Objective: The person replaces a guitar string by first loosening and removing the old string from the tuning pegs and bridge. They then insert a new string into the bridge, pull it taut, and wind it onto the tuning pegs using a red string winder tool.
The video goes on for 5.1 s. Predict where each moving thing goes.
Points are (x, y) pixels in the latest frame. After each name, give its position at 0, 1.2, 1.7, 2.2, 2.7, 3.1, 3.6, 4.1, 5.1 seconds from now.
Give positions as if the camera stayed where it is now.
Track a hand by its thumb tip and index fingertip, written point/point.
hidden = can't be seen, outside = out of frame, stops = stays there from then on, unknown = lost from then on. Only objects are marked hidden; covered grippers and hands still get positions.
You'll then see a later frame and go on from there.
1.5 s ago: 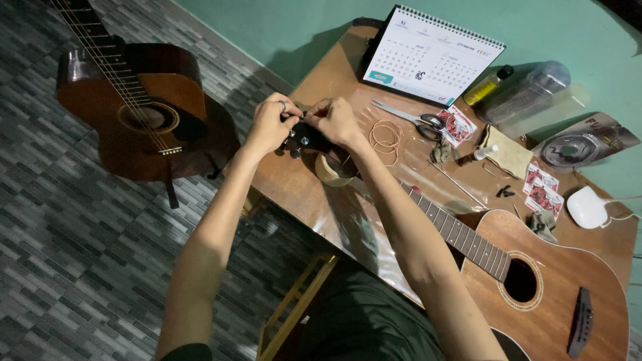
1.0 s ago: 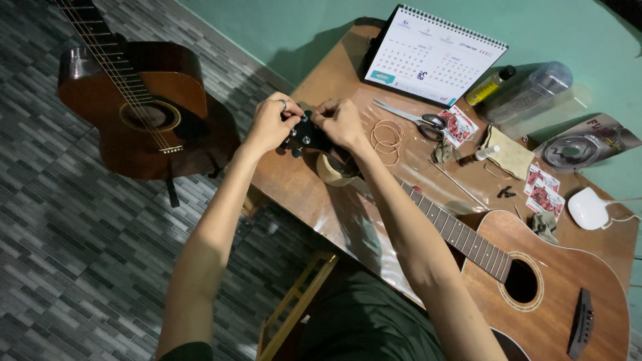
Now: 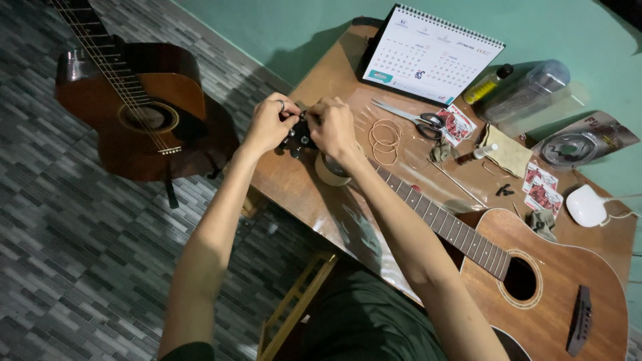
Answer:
thin metal guitar string: (304, 114) (303, 116) (314, 118) (313, 128) (311, 115) (319, 126) (320, 125) (297, 112) (292, 117)
left hand: (296, 119)/(300, 112) (297, 116)/(296, 113) (299, 117)/(296, 115) (293, 106)/(292, 104) (282, 88)/(281, 88) (279, 88)/(282, 91) (276, 88)/(280, 90) (274, 88)/(284, 94) (260, 86)/(265, 92)
right hand: (310, 118)/(307, 115) (305, 122)/(302, 119) (327, 125)/(326, 121) (330, 170)/(326, 153) (336, 127)/(332, 123) (361, 165)/(350, 155) (368, 161)/(358, 153) (444, 264)/(465, 243) (420, 126)/(418, 120)

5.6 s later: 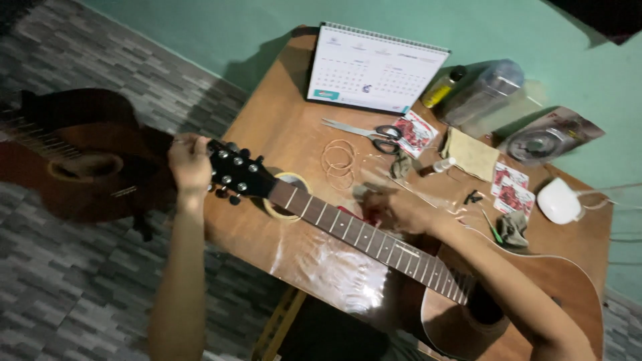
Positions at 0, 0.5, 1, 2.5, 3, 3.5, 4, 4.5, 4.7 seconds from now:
red string winder: (357, 215) (345, 163) (300, 126) (261, 143) (252, 140) (252, 138) (261, 142) (259, 144) (261, 132)
left hand: (202, 140)/(211, 141) (204, 136)/(209, 138) (203, 137)/(206, 138) (206, 136)/(210, 138) (204, 135)/(209, 135) (211, 132)/(214, 135) (208, 126)/(213, 130) (220, 132)/(216, 130) (250, 153)/(251, 142)
right hand: (385, 220)/(374, 211) (349, 186)/(349, 175) (277, 113)/(284, 118) (255, 131)/(256, 131) (242, 124)/(246, 124) (238, 118)/(251, 129) (247, 139)/(255, 136) (250, 129)/(262, 138) (242, 122)/(250, 131)

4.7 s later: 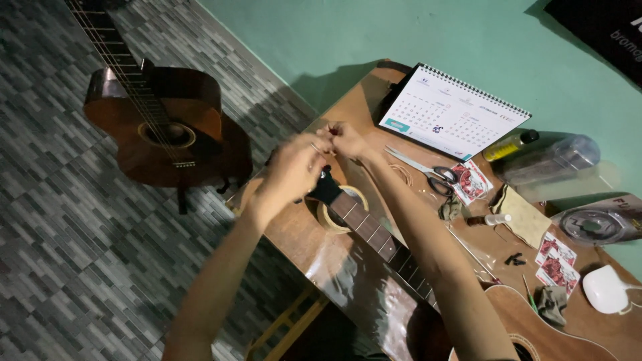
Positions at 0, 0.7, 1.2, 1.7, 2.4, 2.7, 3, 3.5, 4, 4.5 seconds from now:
red string winder: (327, 143) (321, 147) (320, 152) (320, 152) (320, 153) (318, 154) (322, 152) (316, 152) (315, 150) (329, 156)
thin metal guitar string: (315, 166) (337, 183) (334, 188) (333, 180) (334, 188) (331, 188) (331, 190) (328, 188) (317, 180) (311, 170)
left hand: (324, 161)/(326, 151) (340, 187)/(336, 184) (335, 192)/(333, 191) (338, 177)/(327, 177) (335, 196)/(333, 198) (324, 198)/(332, 193) (326, 203)/(335, 192) (330, 207)/(332, 188) (292, 173)/(272, 153) (303, 177)/(316, 163)
right hand: (317, 131)/(322, 140) (317, 135)/(321, 141) (319, 137)/(322, 145) (319, 137)/(322, 143) (319, 138)/(323, 147) (321, 134)/(324, 142) (325, 133)/(326, 140) (313, 133)/(314, 139) (316, 130)/(318, 135) (328, 143)/(331, 145)

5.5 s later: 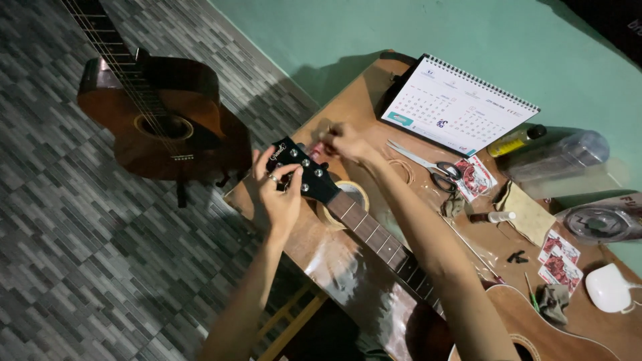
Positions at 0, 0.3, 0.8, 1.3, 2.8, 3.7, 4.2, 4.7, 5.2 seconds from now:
red string winder: (318, 149) (318, 151) (326, 151) (372, 150) (368, 157) (365, 172) stops
thin metal guitar string: (305, 164) (302, 166) (302, 164) hidden (305, 158) (304, 142) (308, 148) (305, 155) (305, 152)
left hand: (301, 168)/(297, 166) (294, 171)/(291, 168) (302, 168)/(293, 166) (305, 158)/(298, 153) (299, 163)/(292, 157) (313, 153)/(305, 146) (302, 152)/(303, 149) (301, 161)/(299, 157) (306, 162)/(301, 158)
right hand: (321, 137)/(321, 140) (317, 141)/(323, 148) (329, 135)/(333, 140) (321, 118)/(317, 120) (371, 173)/(376, 162) (301, 141)/(301, 135) (317, 153)/(323, 153) (304, 150)/(305, 147) (304, 149)/(304, 148)

